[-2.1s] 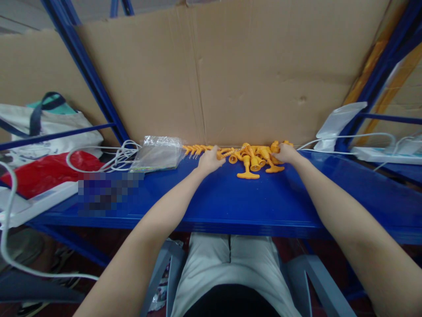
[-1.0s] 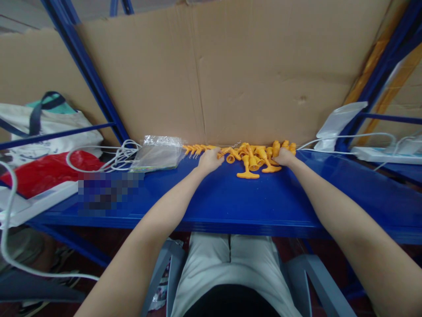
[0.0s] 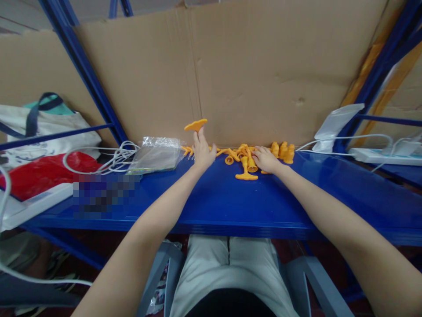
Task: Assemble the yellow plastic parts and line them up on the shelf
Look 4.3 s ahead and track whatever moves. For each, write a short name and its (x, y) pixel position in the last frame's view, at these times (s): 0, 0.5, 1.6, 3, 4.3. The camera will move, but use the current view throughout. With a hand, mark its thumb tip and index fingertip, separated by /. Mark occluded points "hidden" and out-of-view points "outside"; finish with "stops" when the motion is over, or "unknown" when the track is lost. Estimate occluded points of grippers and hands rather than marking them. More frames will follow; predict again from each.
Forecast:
yellow T-handle corkscrew: hidden hidden hidden (230, 139) (215, 144)
right hand: (253, 156)/(251, 153) (252, 156)/(249, 157) (252, 157)/(250, 158) (253, 157)/(250, 159) (240, 146)/(240, 140)

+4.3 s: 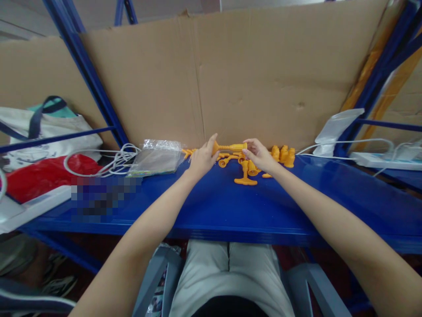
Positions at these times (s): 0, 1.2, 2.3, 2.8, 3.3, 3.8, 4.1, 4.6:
yellow T-handle corkscrew: (215, 147) (216, 153) (214, 155) (213, 156) (209, 151) stops
yellow plastic corkscrew sleeve: (237, 147) (238, 151) (280, 151) (281, 152) (283, 153) stops
left hand: (216, 151)/(215, 134) (220, 157)/(216, 143) (216, 160)/(211, 149) (215, 159)/(214, 154) (208, 159)/(213, 156) (207, 158)/(213, 154) (207, 157)/(214, 153) (211, 157)/(214, 153)
right hand: (240, 149)/(241, 143) (247, 155)/(240, 152) (278, 155)/(278, 150) unknown

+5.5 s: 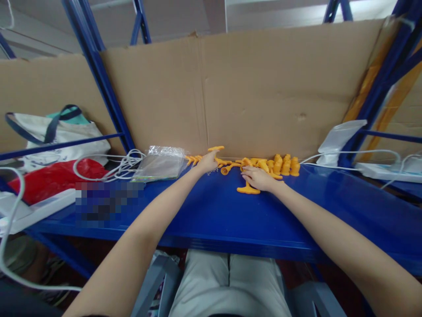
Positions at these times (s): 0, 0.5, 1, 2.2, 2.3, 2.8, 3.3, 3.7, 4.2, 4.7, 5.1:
yellow T-handle corkscrew: (216, 151) (218, 154) (218, 153) (213, 160) (213, 160) (213, 160) hidden hidden hidden hidden hidden
yellow T-handle corkscrew: hidden hidden hidden (225, 157) (225, 156) (226, 154) (227, 148) (218, 143) (212, 147) (196, 151) (205, 154)
yellow plastic corkscrew sleeve: (226, 170) (226, 170) (226, 170) hidden hidden hidden (222, 159) (220, 157) (220, 162) (209, 162) (219, 167)
left hand: (214, 162)/(219, 151) (220, 161)/(221, 153) (221, 160)/(221, 153) (229, 171)/(230, 167) (229, 170)/(231, 164) (233, 167)/(233, 167) (224, 151)/(228, 149) (220, 150)/(217, 142) (217, 153)/(210, 143) (202, 155)/(195, 148) (209, 155)/(204, 152)
right hand: (243, 175)/(239, 175) (242, 175)/(239, 176) (242, 176)/(239, 177) (242, 175)/(239, 177) (243, 176)/(239, 177) (243, 176)/(240, 179) (242, 176)/(239, 177) (242, 175)/(239, 176) (236, 176)/(233, 175) (232, 174)/(230, 174) (228, 170)/(229, 172)

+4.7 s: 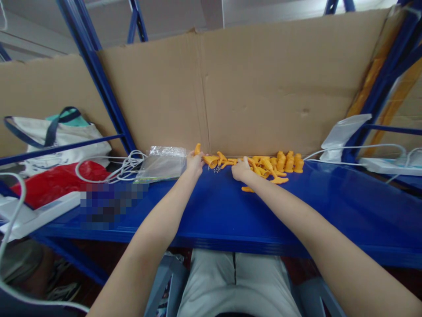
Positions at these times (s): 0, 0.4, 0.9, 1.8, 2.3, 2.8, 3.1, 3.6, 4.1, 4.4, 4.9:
yellow T-handle corkscrew: (198, 150) (207, 153) (216, 152) (218, 156) (218, 157) stops
yellow plastic corkscrew sleeve: (211, 161) (222, 166) (232, 165) (238, 158) (239, 157) (239, 160) (242, 162) (266, 147) (290, 156) (296, 164) (295, 166)
left hand: (204, 154)/(197, 147) (211, 154)/(206, 150) (222, 152)/(214, 149) (223, 161)/(220, 149) (223, 162)/(220, 152) (223, 164)/(221, 153) (222, 167)/(221, 159) stops
right hand: (234, 172)/(232, 172) (231, 168)/(231, 170) (229, 162)/(228, 166) (242, 150)/(244, 162) (242, 157)/(240, 152) (240, 156)/(242, 160) (246, 164)/(242, 159) (265, 150)/(265, 142) (282, 155)/(286, 152) (292, 164)/(292, 159) (293, 157)/(293, 155)

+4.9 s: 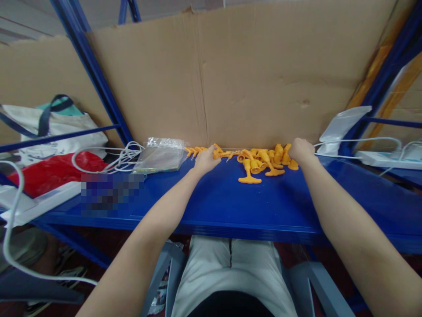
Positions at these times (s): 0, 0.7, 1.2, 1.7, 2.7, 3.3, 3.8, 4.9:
yellow T-handle corkscrew: (218, 151) (212, 141) (221, 143) (221, 150) hidden hidden hidden hidden
yellow T-handle corkscrew: hidden hidden hidden hidden (229, 142) (235, 138) (224, 148) (219, 150)
yellow plastic corkscrew sleeve: hidden hidden hidden hidden (228, 133) (250, 144) (241, 149) (240, 148)
left hand: (219, 158)/(217, 150) (210, 147)/(217, 144) (221, 151)/(224, 147) (226, 150)/(227, 149) (226, 131)/(225, 136) (245, 153)/(250, 149) (224, 152)/(227, 139) (222, 154)/(219, 143)
right hand: (290, 150)/(290, 148) (257, 157)/(259, 164) (256, 157)/(257, 163) (256, 157)/(256, 162) (254, 156)/(255, 163) (245, 136)/(244, 138) (242, 151)/(237, 145) (246, 152)/(239, 147)

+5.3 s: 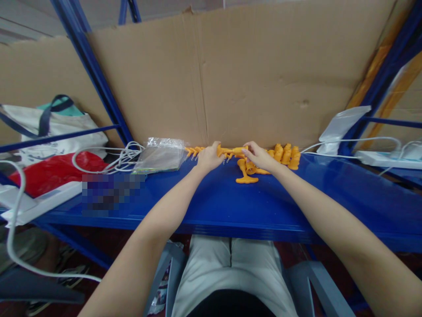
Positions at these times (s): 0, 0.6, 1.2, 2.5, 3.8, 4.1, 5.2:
yellow plastic corkscrew sleeve: (239, 151) (242, 151) (243, 153) hidden (290, 164) stops
left hand: (222, 154)/(219, 143) (224, 156)/(220, 147) (223, 157)/(220, 151) (222, 157)/(218, 150) (219, 150)/(226, 146) (225, 150)/(228, 148) (235, 161)/(248, 162)

